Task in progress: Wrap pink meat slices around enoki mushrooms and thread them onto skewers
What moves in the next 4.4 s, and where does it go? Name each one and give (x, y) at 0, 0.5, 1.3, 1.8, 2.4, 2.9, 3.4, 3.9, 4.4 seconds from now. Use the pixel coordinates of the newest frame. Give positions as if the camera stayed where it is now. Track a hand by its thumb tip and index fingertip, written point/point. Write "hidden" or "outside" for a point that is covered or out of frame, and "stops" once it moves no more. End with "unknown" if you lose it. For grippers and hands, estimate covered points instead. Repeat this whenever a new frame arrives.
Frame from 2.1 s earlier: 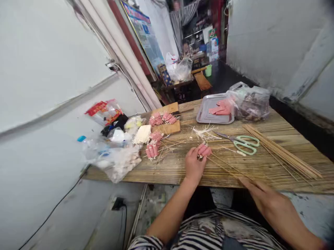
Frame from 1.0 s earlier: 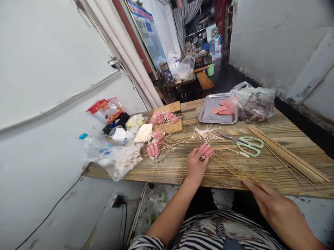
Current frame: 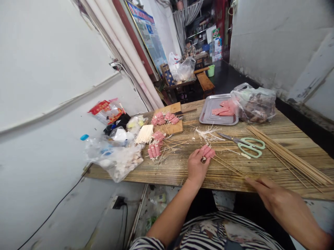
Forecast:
bamboo skewer: (231, 171) (233, 167) (232, 170) (232, 171) (231, 171) (231, 169) (231, 168) (230, 166) (228, 165)
right hand: (262, 189)/(246, 179) (264, 190)/(249, 178) (260, 192)/(247, 179) (261, 194)/(248, 180) (257, 194)/(246, 180) (252, 188)/(246, 182) (254, 184)/(245, 178) (249, 180)/(243, 174) (242, 177)/(238, 174)

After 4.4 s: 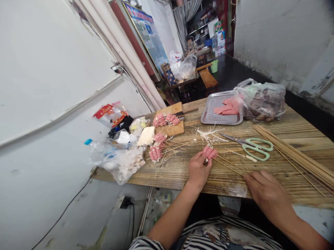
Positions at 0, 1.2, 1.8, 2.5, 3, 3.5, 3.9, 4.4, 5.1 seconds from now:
skewered pink meat and enoki rolls: (210, 153) (210, 152) (210, 153) (177, 141) (155, 133) (157, 139) stops
bamboo skewer: (231, 169) (225, 165) (224, 165) (190, 150) (167, 140) (169, 141) (170, 141) (170, 141) hidden
pink meat slice: (221, 110) (221, 110) (221, 110) (221, 110) (221, 110) (221, 110) (220, 109) (218, 109) (200, 159)
left hand: (209, 159)/(211, 152) (209, 159)/(213, 152) (210, 159)/(212, 151) (184, 166)/(186, 159) (185, 166)/(187, 159) (183, 166)/(187, 161) stops
right hand: (247, 182)/(243, 178) (237, 173)/(232, 174) (230, 168)/(230, 171) unknown

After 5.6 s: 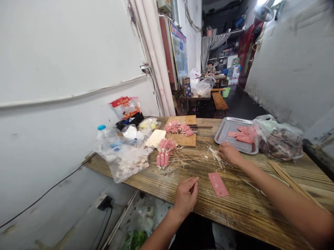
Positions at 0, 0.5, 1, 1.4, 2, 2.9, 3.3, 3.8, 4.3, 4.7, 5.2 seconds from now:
small bunch of enoki mushrooms: (217, 156) (218, 158) (232, 169) (244, 183) (235, 180) (224, 177) (204, 175) (232, 185) (239, 196) (213, 181) (203, 176)
left hand: (195, 184)/(200, 180) (217, 164)/(219, 156) (229, 173)/(236, 171) (244, 183)/(247, 185) (251, 180)/(263, 173) (225, 174)/(224, 176) (206, 171)/(209, 175) (225, 185)/(234, 183) (233, 197)/(240, 196) (213, 181)/(217, 181) (203, 178)/(207, 179)
right hand: (218, 152)/(219, 155) (221, 159)/(224, 164) (230, 172)/(230, 176) (245, 185)/(240, 189) (284, 175)/(277, 174) (231, 167)/(223, 164) (237, 163)/(241, 170) (227, 176)/(228, 182) (235, 190)/(237, 198) (225, 166)/(225, 170) (218, 150)/(218, 154)

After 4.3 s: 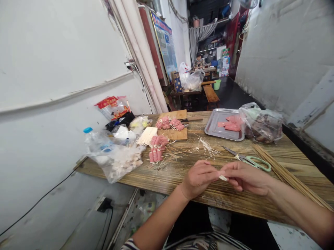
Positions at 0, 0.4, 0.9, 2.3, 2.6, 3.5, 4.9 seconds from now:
small bunch of enoki mushrooms: (222, 177) (201, 168) (194, 166) (213, 172) (213, 176) (222, 155) (211, 165)
left hand: (218, 179)/(224, 178) (201, 168)/(205, 168) (194, 167)/(197, 167) (225, 162)/(220, 163) (227, 170)/(223, 172) (225, 160)/(224, 167) (211, 168)/(213, 166)
right hand: (219, 173)/(223, 180) (214, 153)/(214, 158) (208, 140)/(209, 144) (224, 165)/(213, 164) (225, 169)/(220, 172) unknown

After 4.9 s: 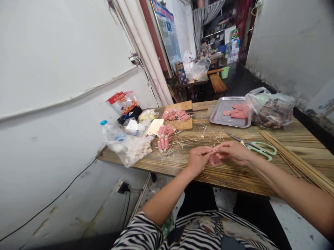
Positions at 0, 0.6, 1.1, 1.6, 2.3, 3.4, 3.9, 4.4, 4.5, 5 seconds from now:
pink meat slice: (215, 159) (215, 159) (211, 155) (211, 154) (211, 157) stops
small bunch of enoki mushrooms: (214, 149) (214, 155) (215, 158) (215, 158) hidden hidden hidden hidden hidden hidden
left hand: (215, 151)/(216, 150) (214, 159)/(217, 158) (216, 163)/(218, 162) (219, 166)/(217, 163) (212, 162)/(215, 161) (217, 164)/(217, 164) (216, 164)/(216, 164) (215, 162)/(213, 161) (215, 162)/(214, 162) (214, 161)/(216, 160)
right hand: (213, 150)/(215, 151) (217, 156)/(215, 158) (219, 162)/(212, 163) unknown

